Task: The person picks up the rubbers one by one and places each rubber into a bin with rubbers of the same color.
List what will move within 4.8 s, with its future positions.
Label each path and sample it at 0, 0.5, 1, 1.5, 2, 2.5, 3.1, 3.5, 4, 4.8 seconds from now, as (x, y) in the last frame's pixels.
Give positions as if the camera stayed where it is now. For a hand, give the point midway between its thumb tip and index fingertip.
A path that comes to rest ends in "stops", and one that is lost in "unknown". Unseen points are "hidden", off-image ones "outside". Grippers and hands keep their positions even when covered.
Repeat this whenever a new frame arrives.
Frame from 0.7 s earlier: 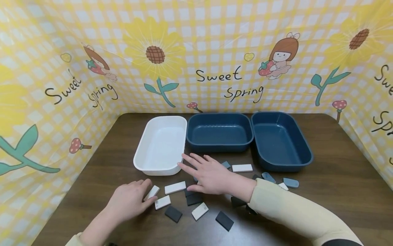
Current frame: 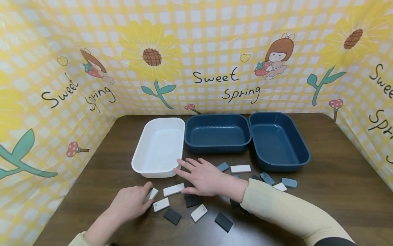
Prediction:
white rectangular rubber: (152, 195) (152, 194) (145, 195) (145, 184) (165, 158) (187, 140) (199, 134) (203, 140) (201, 144) (201, 145)
left hand: (145, 193) (143, 195) (136, 195) (134, 184) (155, 158) (177, 141) (190, 134) (197, 136) (194, 140) (194, 138)
right hand: (171, 179) (171, 179) (172, 174) (192, 158) (219, 146) (237, 147) stops

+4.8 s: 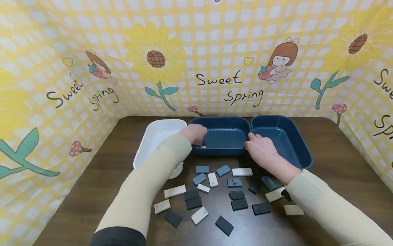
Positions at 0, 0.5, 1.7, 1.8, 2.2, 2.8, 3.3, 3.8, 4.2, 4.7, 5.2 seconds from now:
blue rectangular rubber: (203, 169) (203, 169) (204, 169) (205, 169) (208, 170) (203, 163) (185, 147) (165, 135) (160, 129) (160, 132) (162, 135)
left hand: (196, 140) (191, 133) (200, 164) (200, 166) (200, 168) (196, 162) (181, 149) (161, 136) (154, 130) (155, 134) (154, 135)
right hand: (239, 147) (239, 147) (240, 147) (240, 147) (240, 147) (239, 147) (230, 149) (200, 158) (178, 167) (174, 174) (175, 173)

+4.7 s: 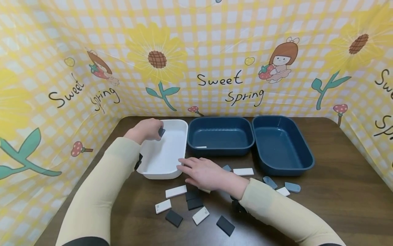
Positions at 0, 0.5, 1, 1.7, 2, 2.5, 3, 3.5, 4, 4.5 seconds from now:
left hand: (155, 134) (155, 135) (155, 135) (156, 135) (158, 133) (163, 132) (176, 133) (194, 144) (201, 150) (209, 151)
right hand: (175, 174) (176, 173) (176, 173) (175, 173) (175, 173) (189, 165) (219, 162) (243, 185) (246, 186) (246, 186)

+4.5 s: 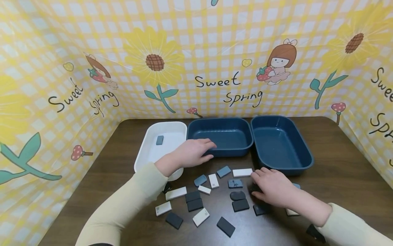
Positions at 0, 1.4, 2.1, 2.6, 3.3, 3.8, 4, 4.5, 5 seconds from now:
black rubber: (254, 188) (272, 135) (261, 129) (258, 132) stops
left hand: (208, 152) (242, 153) (245, 157) unknown
right hand: (245, 187) (263, 137) (253, 131) (251, 134) (255, 127) (259, 126) (257, 131) (246, 149) (253, 169)

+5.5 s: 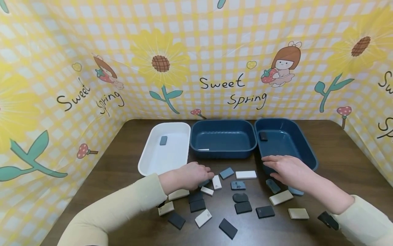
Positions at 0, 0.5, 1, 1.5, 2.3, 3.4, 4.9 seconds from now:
blue rounded rubber: (204, 182) (205, 182) (201, 163) (183, 140) (173, 136) (173, 139) (171, 140)
left hand: (199, 179) (199, 177) (196, 162) (178, 141) (167, 137) (164, 141) (168, 136)
right hand: (259, 170) (258, 169) (248, 167) (211, 169) (183, 168) stops

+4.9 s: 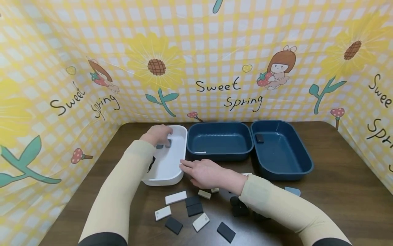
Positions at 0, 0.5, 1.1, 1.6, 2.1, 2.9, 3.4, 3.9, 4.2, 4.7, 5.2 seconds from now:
long white rubber: (176, 197) (176, 197) (176, 197) (176, 197) (176, 197) (180, 196) (178, 196) (189, 179) (198, 162) (208, 138) (210, 131)
left hand: (165, 139) (167, 139) (162, 154) (167, 175) (171, 195) (170, 197) (166, 196) (180, 179) (189, 161) (200, 138) (200, 132)
right hand: (179, 173) (196, 164) (239, 158) stops

